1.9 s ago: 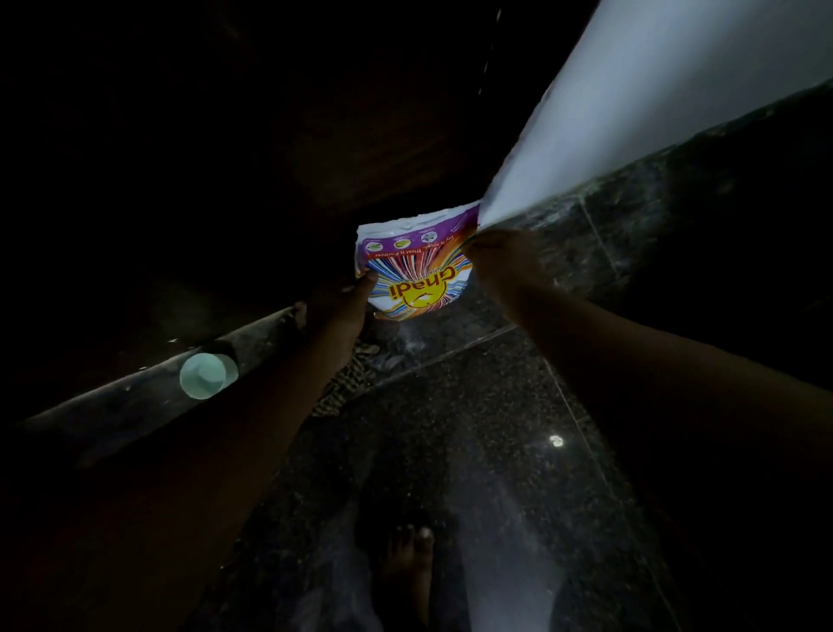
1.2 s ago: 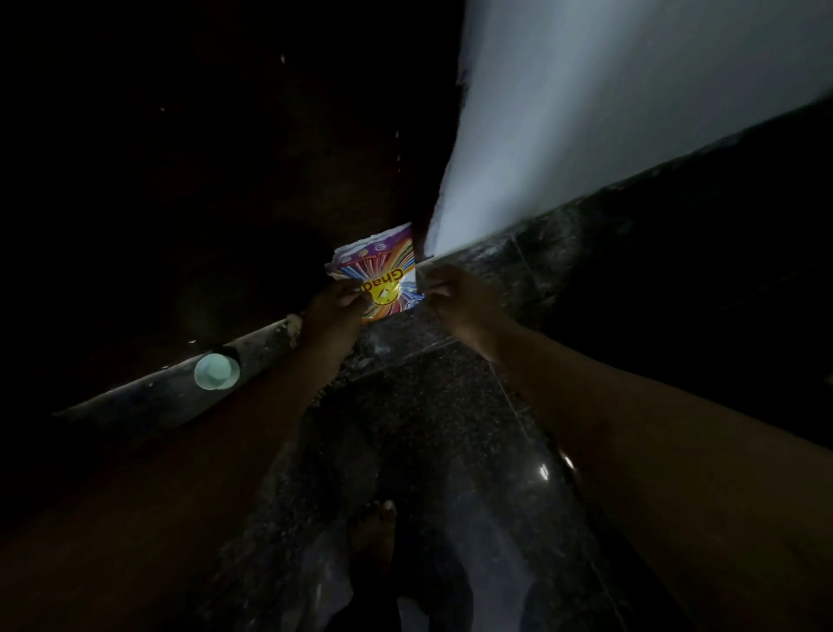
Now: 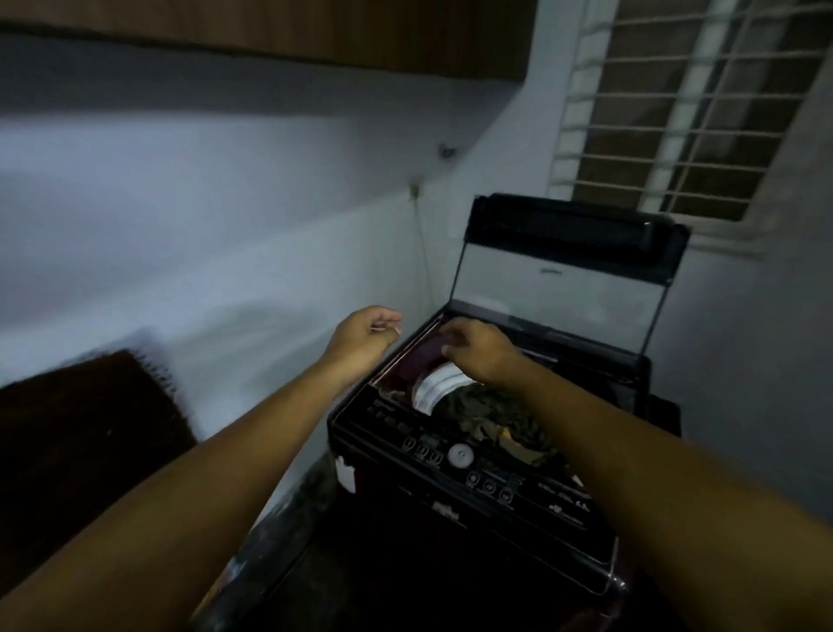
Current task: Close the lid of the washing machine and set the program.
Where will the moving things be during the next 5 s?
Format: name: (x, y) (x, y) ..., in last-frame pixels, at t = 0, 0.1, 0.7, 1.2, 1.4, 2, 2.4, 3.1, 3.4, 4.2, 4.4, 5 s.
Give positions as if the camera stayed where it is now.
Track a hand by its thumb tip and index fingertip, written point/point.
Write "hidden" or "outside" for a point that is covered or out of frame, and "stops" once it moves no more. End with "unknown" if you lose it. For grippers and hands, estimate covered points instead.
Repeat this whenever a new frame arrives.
glass washing machine lid with black handle: (566, 271) (566, 271) (566, 271) (555, 279) (555, 286) (553, 284) (548, 284) (514, 352) (511, 373) (505, 382) stops
left hand: (398, 330)/(402, 319) (417, 316)/(422, 306) (481, 222)/(490, 214) (531, 211)/(535, 199) (544, 210)/(546, 187) (535, 218)/(538, 188) (505, 216)/(517, 200) (447, 352)/(464, 331) (431, 400)/(449, 375) (427, 408)/(448, 389) (426, 408)/(447, 388) (398, 445)/(417, 405)
right hand: (445, 351)/(442, 335) (468, 338)/(467, 324) (562, 251)/(581, 236) (594, 224)/(605, 211) (595, 219)/(613, 198) (603, 217)/(612, 202) (593, 219)/(600, 217) (525, 379)/(532, 362) (510, 427)/(522, 394) (515, 449)/(518, 418) (504, 446)/(519, 418) (500, 479)/(528, 450)

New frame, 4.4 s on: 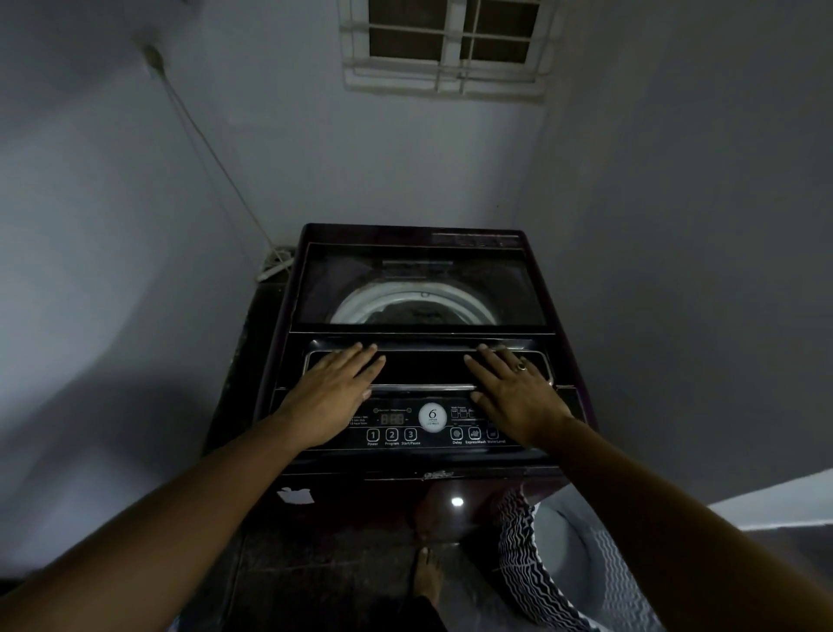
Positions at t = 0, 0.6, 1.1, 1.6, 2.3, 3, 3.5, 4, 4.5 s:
left hand: (369, 389)/(380, 354) (370, 454)/(361, 394) (378, 502)/(371, 430) (382, 522)/(370, 436) (364, 494)/(360, 475) (405, 527)/(391, 432) (408, 525)/(391, 432) (406, 517)/(393, 429) (410, 532)/(392, 433)
right hand: (474, 391)/(470, 354) (490, 428)/(495, 383) (507, 472)/(512, 418) (528, 462)/(518, 418) (530, 504)/(541, 421) (525, 517)/(539, 421) (524, 516)/(540, 422) (525, 517)/(540, 422) (556, 462)/(559, 471)

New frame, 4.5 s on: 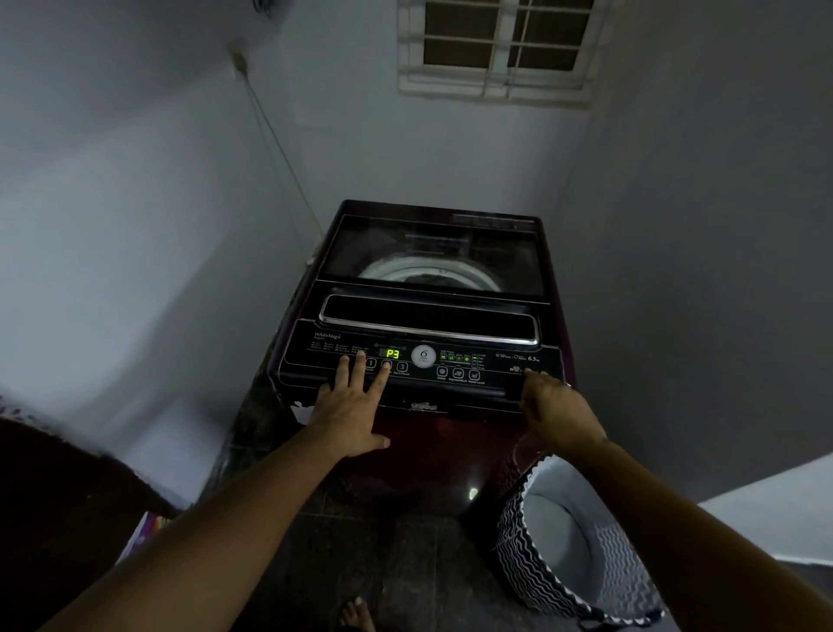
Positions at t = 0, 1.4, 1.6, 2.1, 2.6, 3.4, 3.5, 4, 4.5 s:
left hand: (390, 442)/(385, 360) (405, 445)/(402, 359) (403, 445)/(401, 360) (369, 427)/(368, 357) (360, 438)/(348, 353) (362, 434)/(350, 354) (360, 428)/(351, 351) (356, 442)/(353, 354) (353, 444)/(352, 353)
right hand: (524, 401)/(525, 407) (488, 438)/(509, 375) (489, 443)/(509, 376) (491, 454)/(510, 376) (485, 456)/(511, 375) (484, 448)/(505, 374) (478, 452)/(504, 374) (474, 444)/(503, 373) (466, 442)/(503, 373)

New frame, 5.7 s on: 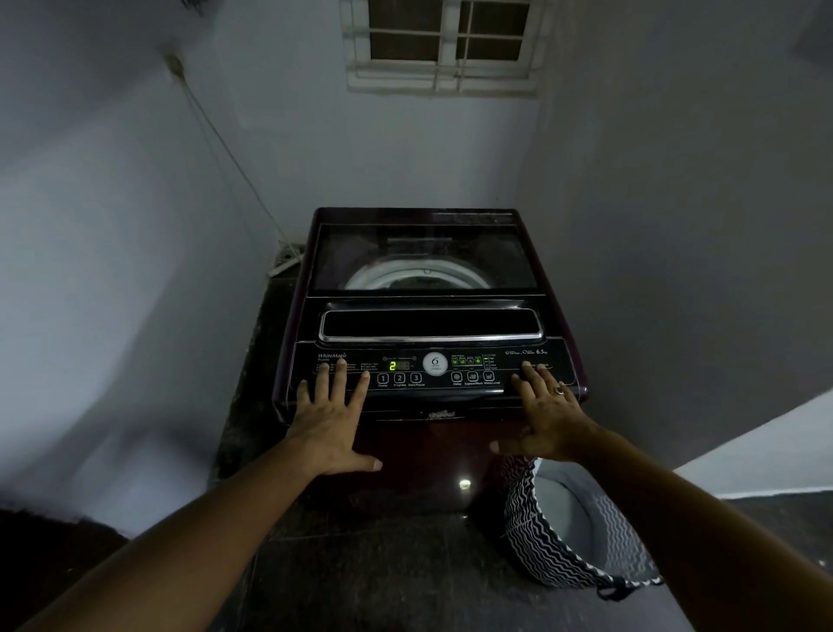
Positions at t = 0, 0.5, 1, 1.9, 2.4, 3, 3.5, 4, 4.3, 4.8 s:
left hand: (382, 468)/(363, 370) (382, 467)/(363, 370) (382, 468)/(363, 370) (382, 468)/(363, 370) (382, 468)/(363, 370) (382, 469)/(362, 371) (387, 468)/(363, 372) (395, 463)/(363, 372) stops
right hand: (490, 447)/(516, 371) (490, 447)/(516, 371) (490, 446)/(516, 370) (490, 447)/(516, 370) (491, 448)/(516, 370) (491, 449)/(516, 370) (497, 456)/(516, 371) (501, 461)/(517, 371) stops

